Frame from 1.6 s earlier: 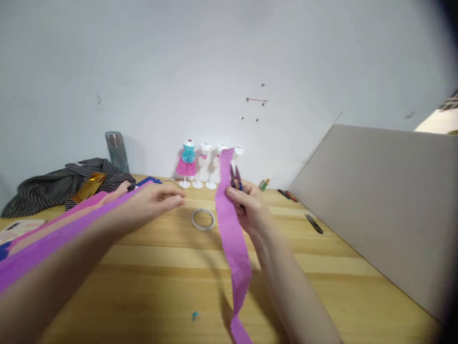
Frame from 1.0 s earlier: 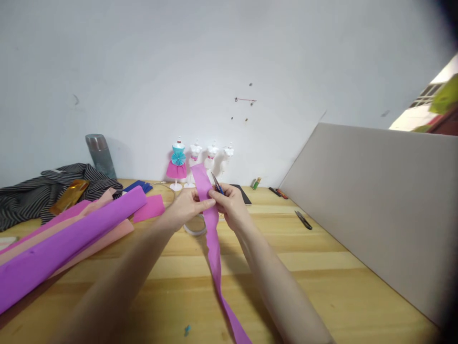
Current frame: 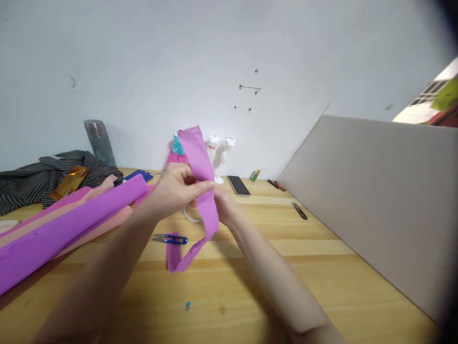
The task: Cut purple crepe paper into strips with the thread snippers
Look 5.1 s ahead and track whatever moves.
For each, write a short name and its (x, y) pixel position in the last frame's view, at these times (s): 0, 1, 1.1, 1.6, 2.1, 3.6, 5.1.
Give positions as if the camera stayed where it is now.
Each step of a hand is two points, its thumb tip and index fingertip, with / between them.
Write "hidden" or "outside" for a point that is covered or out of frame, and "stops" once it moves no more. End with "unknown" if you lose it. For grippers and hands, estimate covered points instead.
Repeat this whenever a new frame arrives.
purple crepe paper strip: (209, 212) (288, 244) (300, 249) (279, 256) (267, 253) (257, 243) (257, 236)
white tape roll: (192, 214) (199, 211) (199, 210) (201, 179) (208, 190) (231, 181) (227, 185)
left hand: (213, 185)/(211, 190) (191, 217)/(193, 218) (193, 214)/(194, 215) (193, 192)/(189, 188) (192, 196)/(192, 194) (220, 211)/(212, 215) (191, 187)/(182, 190)

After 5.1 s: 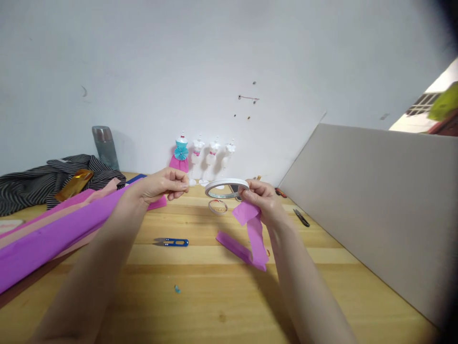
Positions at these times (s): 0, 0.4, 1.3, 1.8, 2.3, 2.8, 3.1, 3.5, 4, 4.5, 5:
purple crepe paper strip: (256, 239) (239, 245) (234, 240) (233, 242) (231, 244) (230, 246) (228, 245) (222, 247) (218, 247) (230, 247) (227, 254)
white tape roll: (227, 188) (227, 187) (230, 185) (227, 189) (229, 188) (233, 188) (234, 189) (232, 188) (238, 181) (211, 160) (209, 197)
left hand: (192, 189)/(183, 192) (204, 193)/(197, 198) (196, 193)/(184, 200) (194, 189)/(181, 197) (198, 191)/(185, 199) (210, 197)/(197, 203) (211, 201)/(204, 206) (214, 201)/(203, 207) (224, 184)/(225, 200) (204, 168)/(202, 180) (206, 198)/(199, 213)
right hand: (242, 192)/(241, 195) (243, 192)/(239, 195) (245, 191)/(241, 193) (242, 193)/(238, 196) (244, 192)/(240, 195) (248, 192)/(243, 196) (247, 192)/(243, 197) (246, 191)/(241, 195) (243, 189)/(236, 193) (229, 201)/(217, 193) (232, 235)/(221, 215)

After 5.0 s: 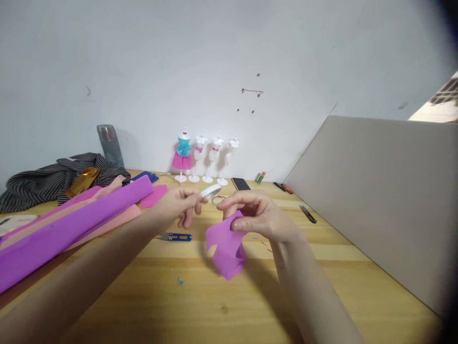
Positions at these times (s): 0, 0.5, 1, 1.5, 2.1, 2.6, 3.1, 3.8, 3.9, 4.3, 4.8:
purple crepe paper strip: (226, 248) (219, 258) (205, 242) (220, 210) (204, 225) (196, 233) (196, 236) (195, 241) (196, 239) (200, 237) (188, 214)
white tape roll: (210, 193) (173, 211) (180, 214) (183, 207) (183, 215) (184, 220) (187, 220) stops
left hand: (206, 194)/(200, 208) (178, 223)/(184, 220) (184, 219)/(185, 221) (188, 217)/(190, 218) (186, 227)/(187, 229) (184, 233)/(184, 236) (191, 231)/(187, 239) (188, 221)/(192, 221) (186, 210)/(190, 216) (193, 206)/(184, 211) (150, 178)/(146, 180)
right hand: (232, 230)/(220, 210) (208, 217)/(202, 199) (204, 206)/(202, 191) (241, 179)/(248, 171) (214, 192)/(216, 186) (203, 201)/(206, 195) (201, 206)/(202, 198) (198, 210)/(200, 204) (197, 211)/(199, 205) (189, 218)/(193, 215) (192, 221)/(197, 217)

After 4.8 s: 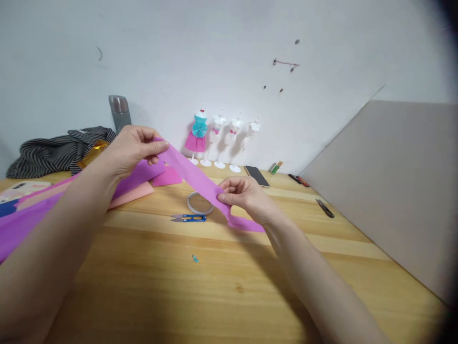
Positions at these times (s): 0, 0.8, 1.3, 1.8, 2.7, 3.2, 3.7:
purple crepe paper strip: (209, 190) (194, 167) (183, 165) (177, 165) (178, 160) (175, 158) (182, 153)
left hand: (169, 148)/(165, 150) (126, 126)/(122, 122) (112, 127)/(107, 123) (104, 130)/(103, 128) unknown
right hand: (215, 198)/(218, 195) (243, 200)/(233, 189) (252, 202)/(244, 195) (249, 198)/(255, 201) (257, 193)/(259, 196) (256, 191)/(262, 196) (267, 165)/(260, 160)

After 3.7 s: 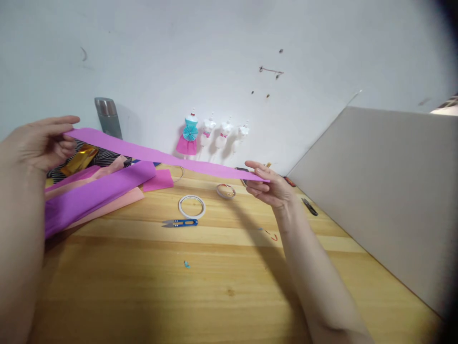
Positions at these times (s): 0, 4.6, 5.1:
purple crepe paper strip: (172, 160) (267, 209) (265, 211)
right hand: (255, 171)/(248, 165) (340, 144)/(330, 149) (289, 157)/(279, 162)

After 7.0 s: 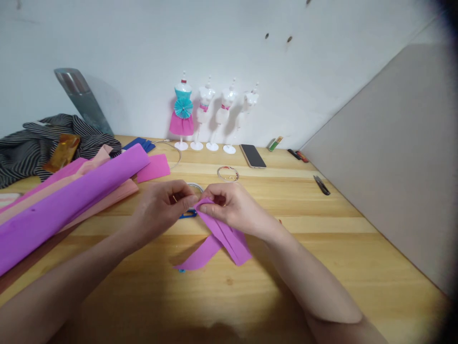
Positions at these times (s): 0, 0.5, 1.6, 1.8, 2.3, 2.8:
purple crepe paper strip: (237, 249) (235, 249) (230, 234) (230, 229) (228, 214) (233, 214)
left hand: (197, 197)/(192, 206) (207, 210)/(206, 197) (186, 180)/(183, 187) (187, 179)/(181, 186) (195, 188)/(193, 194) (200, 195)/(194, 207)
right hand: (199, 206)/(202, 212) (201, 203)/(201, 208) (198, 203)/(199, 202) (201, 199)/(204, 199) (205, 194)/(208, 197) (210, 191)/(211, 196)

